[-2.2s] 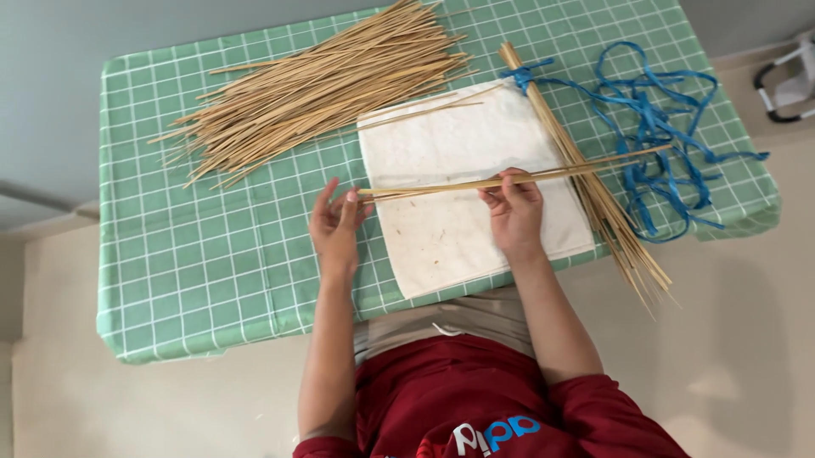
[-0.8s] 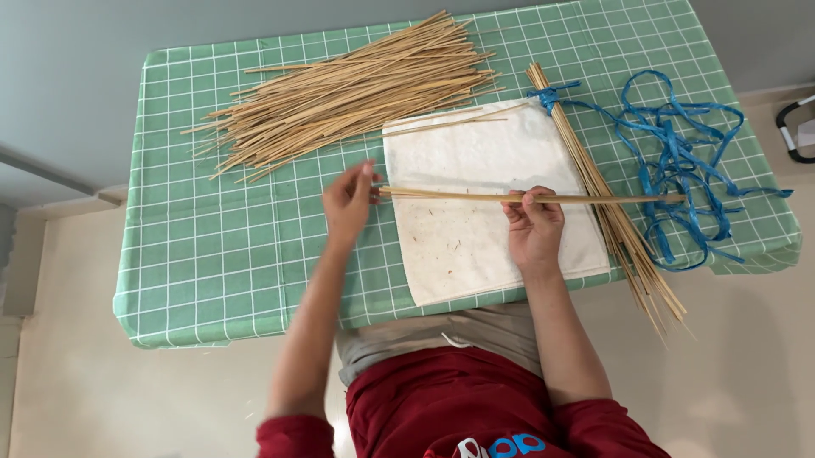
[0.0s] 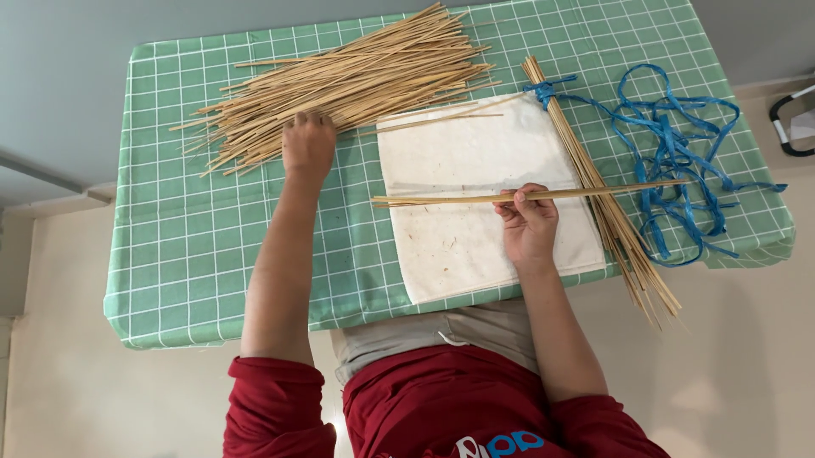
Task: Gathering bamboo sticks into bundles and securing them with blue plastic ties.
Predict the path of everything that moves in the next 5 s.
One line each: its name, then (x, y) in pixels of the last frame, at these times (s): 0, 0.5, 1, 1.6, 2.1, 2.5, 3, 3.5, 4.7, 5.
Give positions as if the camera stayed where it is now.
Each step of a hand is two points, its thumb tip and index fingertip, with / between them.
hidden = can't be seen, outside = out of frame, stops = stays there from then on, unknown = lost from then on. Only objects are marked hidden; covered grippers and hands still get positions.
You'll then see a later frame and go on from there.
single bamboo stick: hidden hidden (437, 74) (534, 188) hidden hidden hidden hidden hidden hidden
single bamboo stick: hidden hidden hidden hidden hidden hidden hidden hidden (417, 166) (485, 206)
left hand: (317, 132)/(320, 128) (307, 124)/(308, 123) (358, 140)/(363, 134) (442, 206)/(455, 205) (373, 193)/(364, 178) (367, 197)/(368, 179) (385, 202)/(385, 176) (313, 136)/(318, 130) (381, 188)/(385, 184) (436, 218)/(448, 212)
right hand: (519, 193)/(523, 192) (518, 193)/(523, 192) (515, 192)/(520, 191) (506, 201)/(507, 184) (519, 192)/(520, 188) (520, 192)/(521, 188) (526, 190)/(527, 189) (522, 192)/(523, 190) (515, 193)/(517, 190) (506, 201)/(507, 191)

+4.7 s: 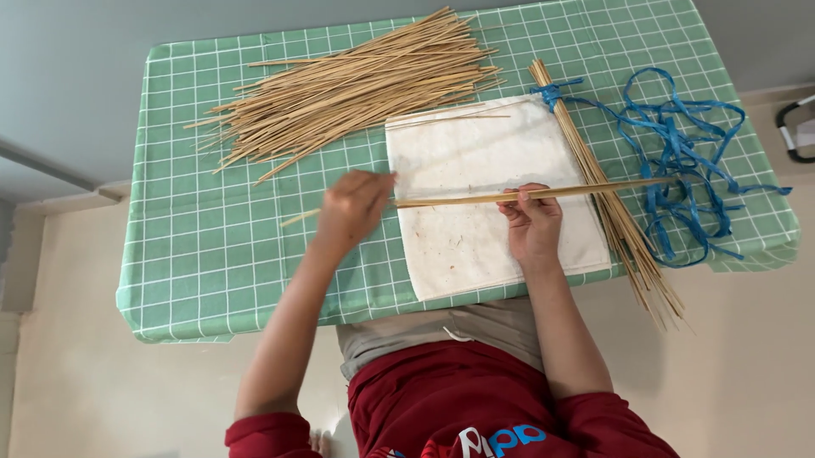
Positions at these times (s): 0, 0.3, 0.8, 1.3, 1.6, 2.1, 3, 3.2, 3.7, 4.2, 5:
untied bundle of bamboo sticks: (532, 195) (542, 193) (543, 193) (543, 194) (542, 195) (538, 196) (541, 196) (543, 194) (547, 195) stops
single bamboo stick: (427, 164) (492, 204) hidden hidden hidden hidden hidden hidden hidden hidden hidden
single bamboo stick: hidden hidden hidden hidden hidden hidden hidden hidden (502, 183) (519, 194) (529, 193)
left hand: (390, 185)/(394, 181) (444, 215)/(456, 209) (403, 192)/(395, 180) (379, 200)/(390, 163) (357, 199)/(366, 166) (370, 202)/(405, 176) (317, 131)/(316, 132) (305, 141)/(307, 141) (399, 204)/(400, 203) (397, 212)/(401, 212) (406, 214)/(405, 210)

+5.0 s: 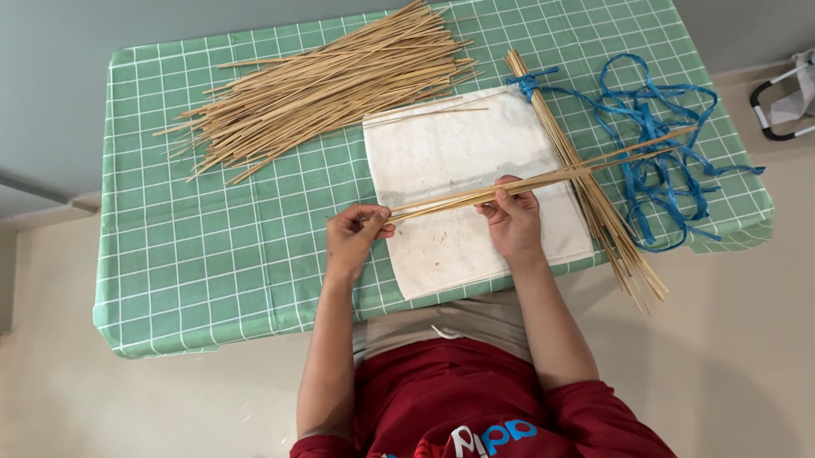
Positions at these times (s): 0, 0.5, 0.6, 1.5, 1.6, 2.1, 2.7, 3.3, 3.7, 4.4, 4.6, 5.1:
untied bundle of bamboo sticks: (530, 184) (527, 188) (529, 188) (533, 193) (537, 195) (528, 201) (524, 200) (515, 203) (511, 211) (520, 207) stops
left hand: (387, 212)/(385, 208) (365, 202)/(363, 187) (364, 199)/(360, 185) (380, 204)/(365, 188) (376, 204)/(367, 189) (366, 204)/(348, 179) (347, 200)/(387, 215) (337, 196)/(366, 214) (341, 199)/(367, 219) (326, 159)/(370, 166) (337, 151)/(335, 141) (307, 138)/(310, 137)
right hand: (499, 191)/(499, 184) (504, 188)/(505, 183) (502, 189)/(503, 185) (497, 191)/(500, 191) (494, 193)/(497, 193) (495, 196)/(496, 196) (495, 199)/(496, 198) (496, 198)/(489, 195) (494, 202)/(474, 205) (502, 193)/(489, 203) stops

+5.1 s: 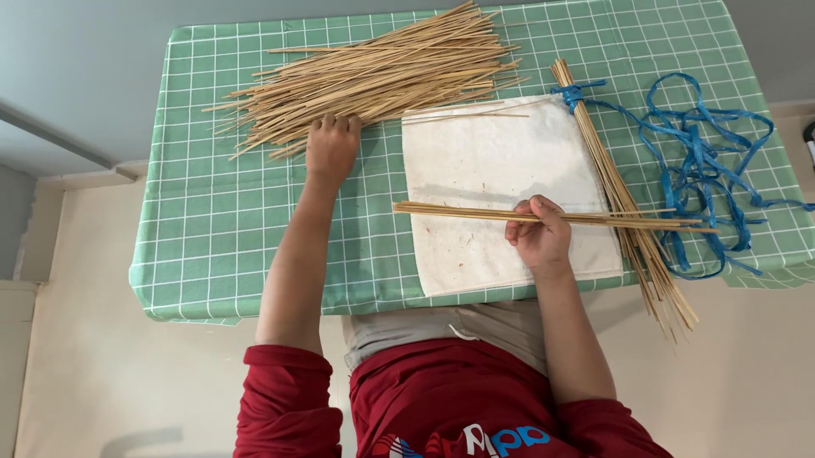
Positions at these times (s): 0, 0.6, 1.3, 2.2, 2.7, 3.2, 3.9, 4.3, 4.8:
untied bundle of bamboo sticks: (554, 218) (555, 217) (556, 223) (556, 219) (557, 223) (558, 223) (561, 224) (555, 225) (567, 230)
left hand: (348, 126)/(350, 126) (327, 104)/(328, 103) (475, 211)/(480, 209) (375, 182)/(402, 170) (368, 194)/(409, 175) (391, 190)/(411, 218) (389, 200)/(403, 219) (385, 198)/(398, 216) (395, 195)/(416, 224)
right hand: (534, 204)/(520, 213) (534, 204)/(521, 213) (521, 211)/(509, 199) (541, 203)/(522, 208) (533, 208)/(517, 213) (533, 207)/(518, 217) (530, 208)/(516, 219) (523, 210)/(512, 219) (516, 213)/(496, 227)

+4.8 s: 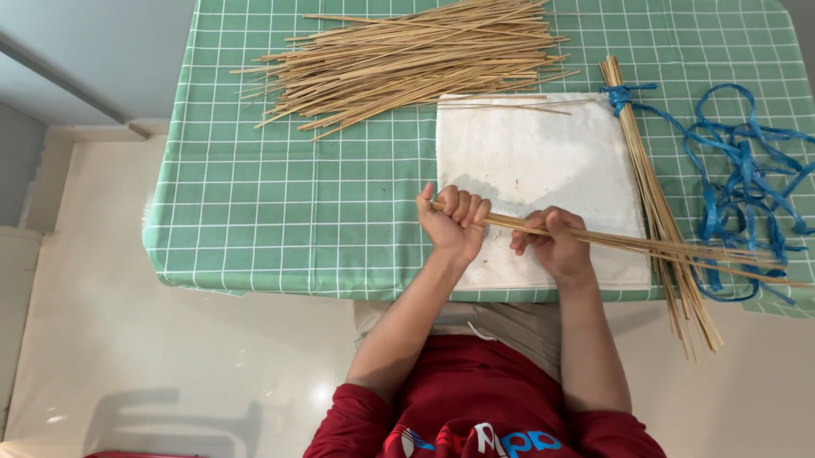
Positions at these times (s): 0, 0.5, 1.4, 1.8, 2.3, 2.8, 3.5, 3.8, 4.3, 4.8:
untied bundle of bamboo sticks: (606, 239) (616, 236) (622, 237) (630, 239) (632, 237) (629, 235) (614, 236) (607, 237) (598, 243) (600, 246)
single bamboo stick: hidden hidden (475, 57) (533, 118) (595, 182) (612, 219) hidden hidden hidden hidden
left hand: (427, 183)/(445, 216) (365, 102)/(372, 69) (367, 118)/(370, 117) (472, 204)/(474, 202) (463, 200)/(464, 199) (464, 214)/(463, 210) (447, 190)/(457, 166) (440, 195)/(455, 186) (419, 187)/(458, 205) (428, 182)/(450, 209)
right hand: (551, 215)/(528, 227) (567, 211)/(545, 229) (565, 211)/(542, 223) (551, 212)/(536, 225) (546, 213)/(565, 195) (549, 217)/(533, 202) (561, 212)/(543, 212) (553, 218)/(537, 214) (536, 223)/(520, 218) (538, 229)/(522, 222)

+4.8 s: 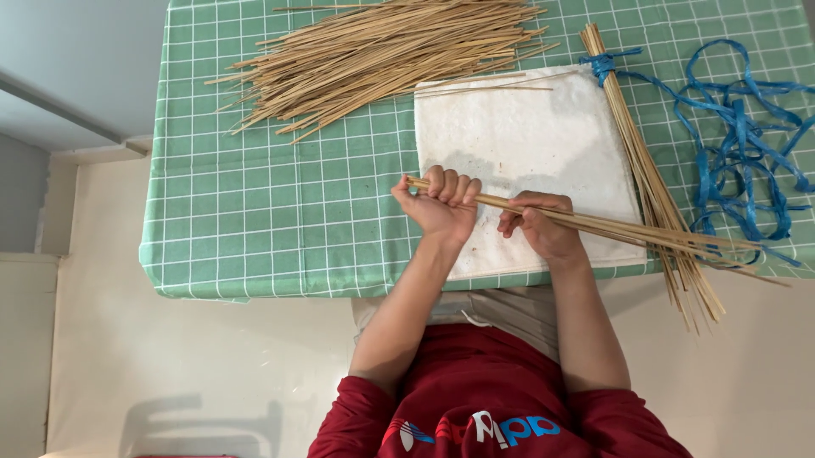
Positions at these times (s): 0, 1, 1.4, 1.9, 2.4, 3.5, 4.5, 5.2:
untied bundle of bamboo sticks: (586, 223) (576, 214) (603, 209) (607, 209) (604, 208) (639, 207) (611, 210) (613, 206)
left hand: (406, 173)/(431, 198) (402, 175)/(419, 198) (350, 119)/(353, 112) (313, 98)/(319, 107) (342, 152)/(352, 151) (477, 205)/(474, 208) (426, 168)/(472, 180) (413, 142)/(411, 132)
right hand: (524, 210)/(508, 204) (539, 192)/(519, 201) (543, 200)/(525, 211) (543, 203)/(524, 212) (540, 202)/(521, 211) (534, 199)/(523, 206) (546, 197)/(530, 208) (546, 192)/(533, 206)

